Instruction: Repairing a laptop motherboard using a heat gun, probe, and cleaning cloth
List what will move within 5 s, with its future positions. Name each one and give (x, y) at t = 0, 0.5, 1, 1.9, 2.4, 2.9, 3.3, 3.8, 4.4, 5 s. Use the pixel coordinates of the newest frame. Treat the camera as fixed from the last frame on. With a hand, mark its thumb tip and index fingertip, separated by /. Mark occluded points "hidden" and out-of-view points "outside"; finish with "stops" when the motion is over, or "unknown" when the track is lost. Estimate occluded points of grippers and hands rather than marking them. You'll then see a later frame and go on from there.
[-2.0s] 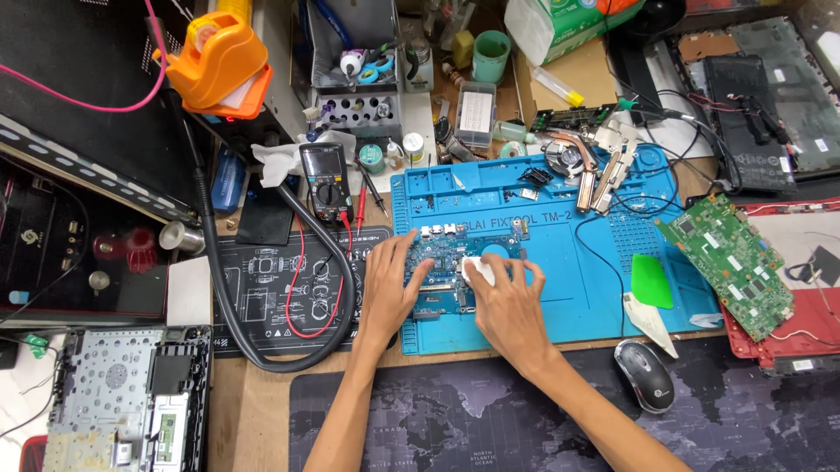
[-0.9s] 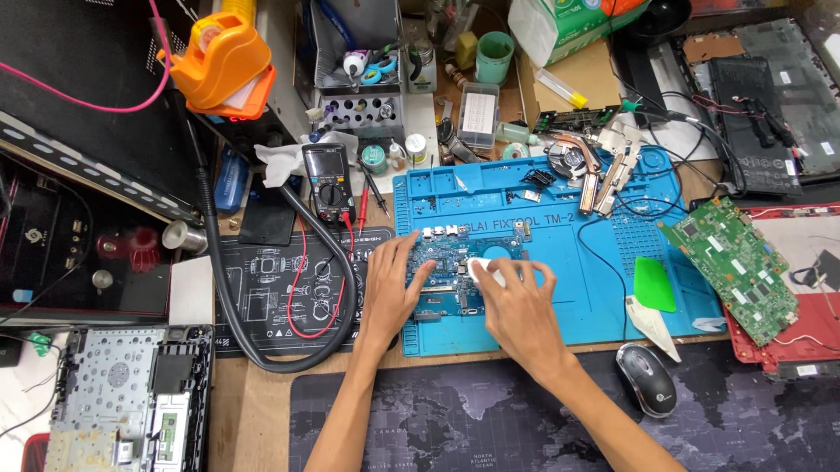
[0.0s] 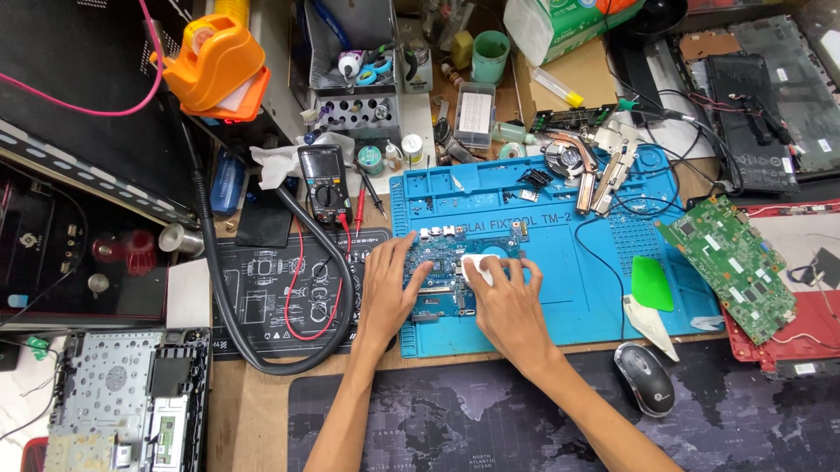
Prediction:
white folded cleaning cloth: (475, 269) (476, 267) (488, 276) (496, 275) (490, 270) (477, 270) (494, 265) (502, 246) stops
left hand: (430, 264)/(417, 237) (429, 263)/(416, 237) (429, 264)/(416, 237) (429, 264)/(416, 237) (429, 264)/(416, 237) (431, 264)/(418, 236) (429, 263)/(416, 237) (395, 250)/(398, 233) stops
right hand: (479, 286)/(466, 271) (478, 282)/(467, 270) (500, 259)/(479, 256) (484, 274)/(484, 265) (481, 262)/(484, 258) (469, 264)/(470, 259) (491, 258)/(491, 254) (409, 216)/(397, 205) (367, 147)/(319, 124) (307, 114)/(300, 111)

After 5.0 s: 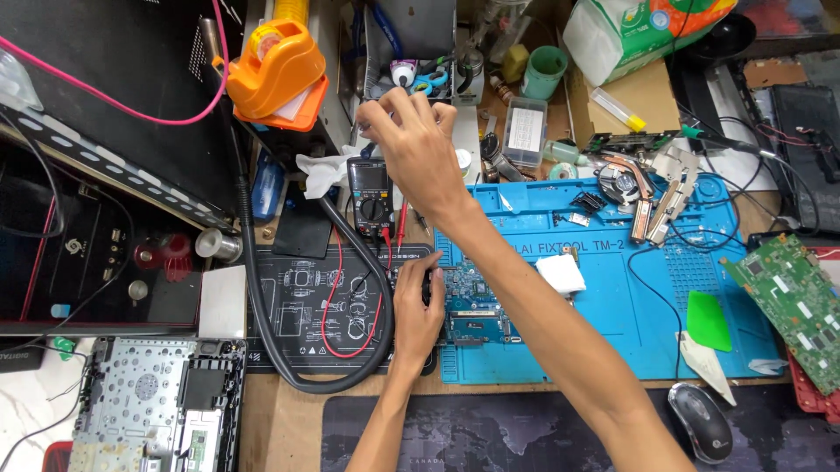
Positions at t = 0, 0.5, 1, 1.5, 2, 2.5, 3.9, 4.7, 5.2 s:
white folded cleaning cloth: (560, 274) (560, 274) (560, 274) (556, 274) (552, 274) (599, 259) stops
purple toothbrush: (366, 135) (442, 170) (531, 273) (563, 269) (582, 260) (642, 252) (554, 299) (549, 301) (531, 315)
left hand: (437, 271)/(444, 253) (443, 274)/(440, 248) (466, 293)/(471, 279) (523, 335)/(525, 323) (499, 326)/(469, 270) (502, 336)/(472, 269) stops
right hand: (368, 127)/(361, 123) (439, 181)/(463, 170) (587, 254)/(597, 252) (566, 269)/(550, 260) (565, 275)/(578, 280) (621, 261)/(646, 248) (571, 321)/(545, 296) (568, 322)/(543, 297) (556, 337)/(524, 316)

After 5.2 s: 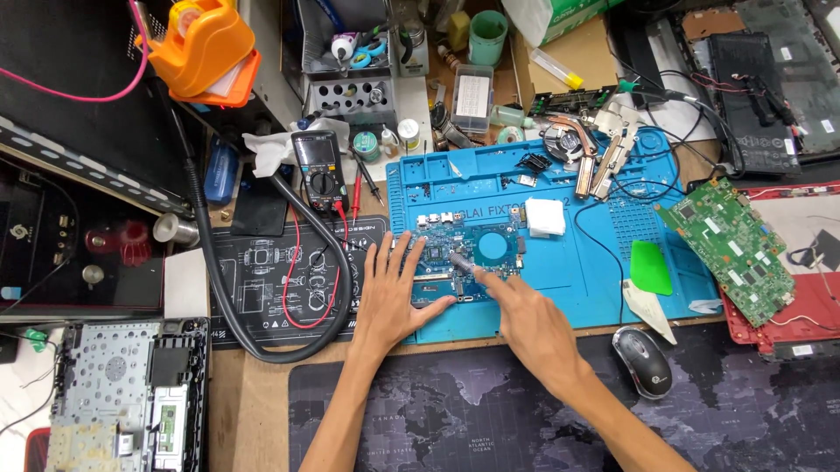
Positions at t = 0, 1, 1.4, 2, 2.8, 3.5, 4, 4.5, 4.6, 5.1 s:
purple toothbrush: (480, 274) (478, 270) (481, 268) (478, 265) (499, 259) (487, 263) (481, 272) (490, 266) (501, 257) (487, 261)
right hand: (503, 293)/(474, 276) (499, 291)/(472, 273) (505, 289)/(479, 270) (497, 282)/(474, 267) (519, 278)/(495, 261) (511, 284)/(485, 266) (507, 292)/(481, 276) (513, 287)/(489, 269) (523, 279)/(500, 259) (510, 287)/(485, 265)

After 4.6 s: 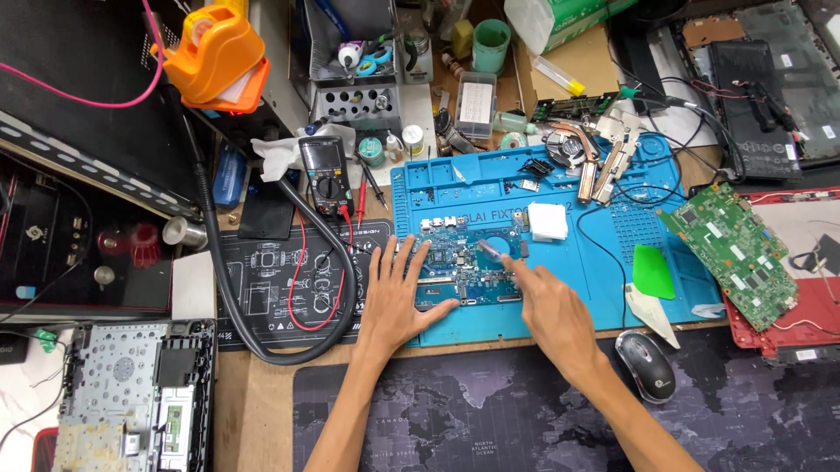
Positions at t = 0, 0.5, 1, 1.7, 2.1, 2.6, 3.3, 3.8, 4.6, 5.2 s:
purple toothbrush: (504, 261) (490, 265) (480, 278) (507, 267) (498, 263) (501, 261) (487, 262) (510, 268) (420, 177) (334, 85)
left hand: (460, 304)/(430, 243) (460, 303)/(430, 243) (459, 303)/(430, 243) (459, 304)/(429, 244) (460, 304)/(430, 244) (460, 302)/(430, 244) (460, 303)/(430, 243) (449, 289)/(425, 242) (403, 233)/(398, 219) (401, 233)/(397, 217)
right hand: (526, 282)/(503, 263) (513, 290)/(489, 269) (507, 300)/(477, 280) (529, 286)/(504, 266) (521, 283)/(497, 266) (523, 281)/(500, 265) (509, 282)/(485, 265) (518, 285)/(509, 267) (412, 181)/(437, 146) (323, 90)/(339, 64)

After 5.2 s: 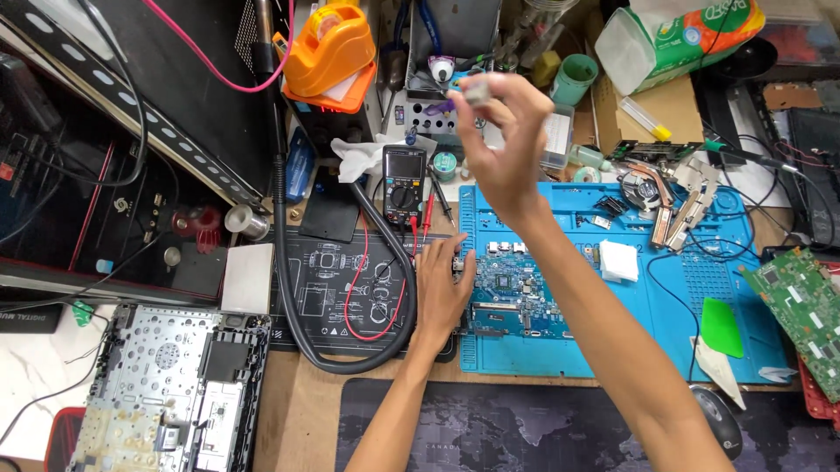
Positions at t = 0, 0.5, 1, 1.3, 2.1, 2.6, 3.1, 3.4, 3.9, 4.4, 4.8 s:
white folded cleaning cloth: (618, 261) (618, 261) (618, 261) (618, 261) (546, 282) (545, 280) (546, 281) (544, 279) (543, 278) (545, 285) (543, 290)
purple toothbrush: (454, 100) (420, 112) (406, 122) stops
left hand: (472, 253)/(467, 236) (474, 255)/(469, 238) (476, 257)/(470, 238) (480, 261)/(478, 245) (505, 292)/(508, 276) stops
right hand: (452, 104)/(489, 82) (427, 103)/(432, 88) (483, 168)/(478, 168) (587, 248)/(582, 239) (555, 297)/(536, 286) (544, 302)/(534, 284) (544, 301)/(534, 287) (544, 297)/(533, 282) (542, 300)/(531, 284) (541, 306)/(534, 290) (539, 308)/(533, 293)

